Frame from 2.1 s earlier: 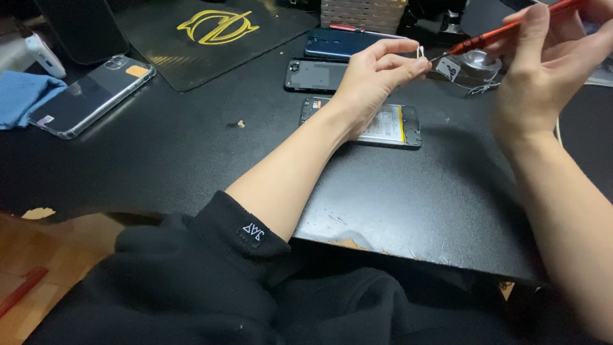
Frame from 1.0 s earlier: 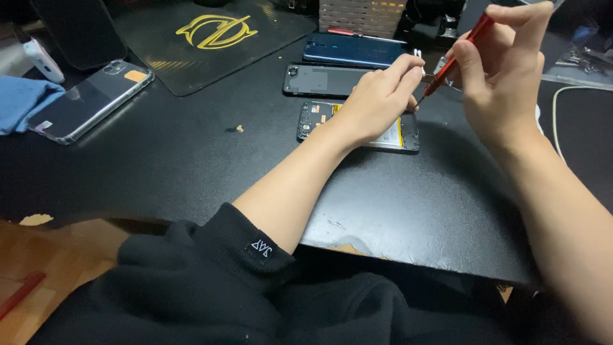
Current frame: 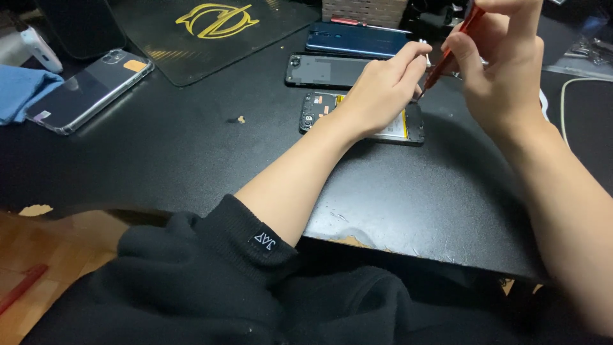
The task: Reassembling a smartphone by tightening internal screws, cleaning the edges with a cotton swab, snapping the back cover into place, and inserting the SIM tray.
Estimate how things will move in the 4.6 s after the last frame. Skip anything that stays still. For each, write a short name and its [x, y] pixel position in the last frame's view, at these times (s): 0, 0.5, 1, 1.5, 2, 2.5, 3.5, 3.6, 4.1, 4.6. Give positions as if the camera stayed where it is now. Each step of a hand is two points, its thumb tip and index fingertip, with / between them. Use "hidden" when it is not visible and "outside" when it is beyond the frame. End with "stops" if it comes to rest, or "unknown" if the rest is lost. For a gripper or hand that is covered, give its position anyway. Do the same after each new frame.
left hand: [421, 58]/[435, 53] [404, 79]/[409, 71] [402, 91]/[407, 79] [398, 89]/[406, 93] [399, 89]/[407, 93] [398, 89]/[406, 94] [404, 91]/[409, 94] [403, 90]/[409, 94] [402, 91]/[408, 94] [398, 88]/[406, 92]
right hand: [456, 33]/[484, 12] [461, 29]/[486, 2] [444, 35]/[486, 2] [451, 38]/[475, 3] [436, 39]/[484, 6] [443, 34]/[479, 5] [439, 43]/[486, 5] [441, 38]/[481, 2] [449, 35]/[478, 2] [452, 26]/[483, 3]

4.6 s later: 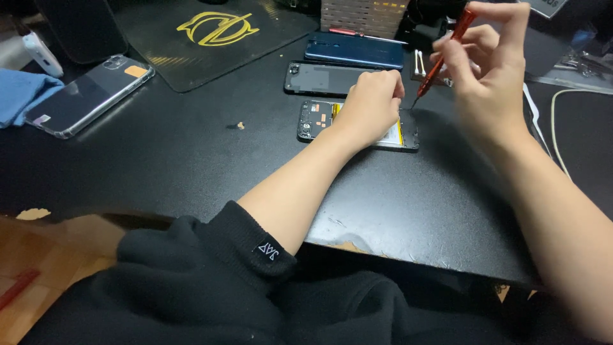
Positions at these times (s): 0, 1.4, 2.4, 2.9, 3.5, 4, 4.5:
right hand: [446, 39]/[474, 18] [448, 44]/[472, 17] [448, 49]/[473, 20] [436, 52]/[477, 20] [455, 48]/[476, 19] [437, 51]/[475, 18] [443, 49]/[472, 17]

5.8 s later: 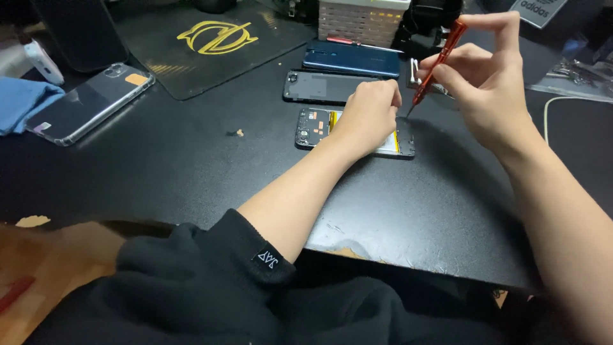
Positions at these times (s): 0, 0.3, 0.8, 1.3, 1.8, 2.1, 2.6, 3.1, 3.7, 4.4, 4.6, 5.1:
right hand: [434, 65]/[462, 30] [426, 65]/[460, 27] [420, 66]/[451, 26] [419, 66]/[459, 27] [430, 61]/[463, 25] [422, 62]/[456, 28] [422, 62]/[461, 28] [426, 60]/[453, 26] [424, 62]/[469, 30] [435, 54]/[471, 30] [434, 55]/[476, 30] [438, 49]/[462, 26]

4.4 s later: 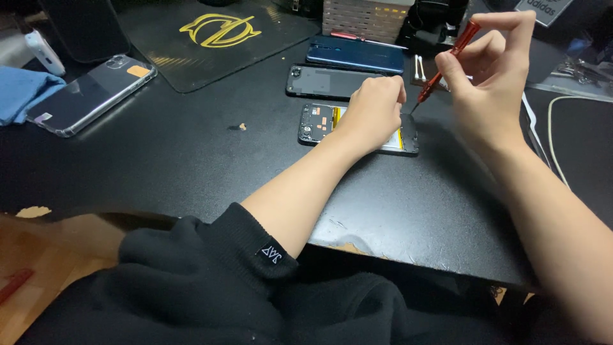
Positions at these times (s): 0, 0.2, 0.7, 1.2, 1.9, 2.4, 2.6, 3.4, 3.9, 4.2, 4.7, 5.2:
red precision screwdriver: [445, 65] [448, 66] [443, 64] [448, 66] [445, 66] [446, 66] [442, 63] [442, 62] [443, 66] [447, 66] [468, 74] [462, 71]
right hand: [441, 51]/[478, 27] [440, 52]/[482, 27] [444, 46]/[469, 23] [444, 49]/[482, 27] [439, 49]/[476, 26] [449, 47]/[481, 28] [448, 49]/[469, 25] [445, 50]/[469, 20] [439, 52]/[473, 24] [443, 50]/[482, 29] [459, 47]/[503, 19] [450, 55]/[466, 61]

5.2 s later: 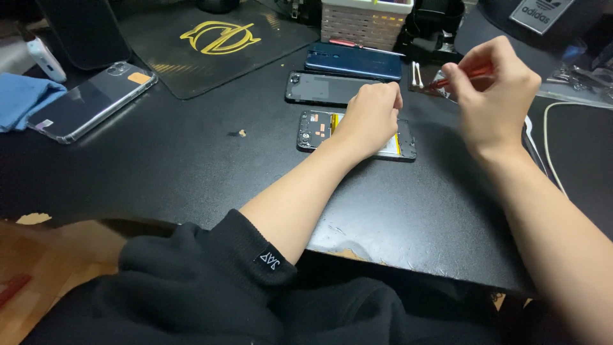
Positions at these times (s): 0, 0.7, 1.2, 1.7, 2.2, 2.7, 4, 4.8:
red precision screwdriver: [458, 79] [423, 106] [418, 111] stops
black phone back cover: [336, 89] [336, 89] [336, 89] [344, 93] [345, 94] [342, 88] [374, 25] [391, 37]
cotton swab: hidden [505, 110] [505, 110] [505, 110] [505, 110] [505, 110] [416, 51] [402, 66]
left hand: [395, 108]/[400, 112] [396, 103]/[400, 106] [369, 82]/[373, 84] [319, 89]/[315, 83] [313, 89]/[294, 57] [297, 78]/[279, 64] [335, 42]/[331, 26] [363, 41]/[357, 44]
right hand: [446, 63]/[462, 69] [420, 103]/[428, 97] [423, 109]/[428, 105] [419, 107]/[426, 106] [487, 53]/[482, 69] [561, 73]/[563, 72] [425, 59]/[424, 53] [413, 60]/[410, 68]

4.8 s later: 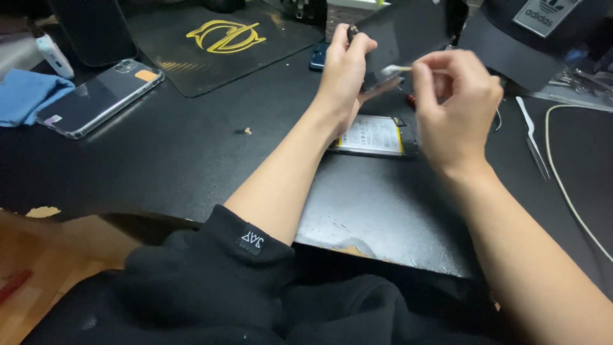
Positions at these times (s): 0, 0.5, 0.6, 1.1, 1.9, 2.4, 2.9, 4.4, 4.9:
black phone back cover: [399, 40] [393, 61] [393, 60] [405, 60] [406, 46] [394, 28] [392, 49] [404, 130] [381, 99]
cotton swab: [410, 69] [418, 87] [423, 88] [393, 97] [403, 90] [444, 85] [453, 83] [456, 81] [449, 78]
left hand: [371, 43]/[365, 47] [362, 47]/[363, 55] [362, 45]/[366, 53] [373, 49]/[369, 48] [375, 52]/[371, 47] [371, 21]/[372, 38] [376, 15]/[376, 46] [429, 71]/[423, 129] [405, 35]/[415, 100]
right hand: [421, 63]/[418, 71] [430, 83]/[425, 91] [436, 84]/[430, 92] [383, 93]/[382, 94] [399, 90]/[400, 89] [445, 87]/[445, 85] [462, 65]/[459, 69] [443, 63]/[437, 64] [437, 67]/[428, 63]

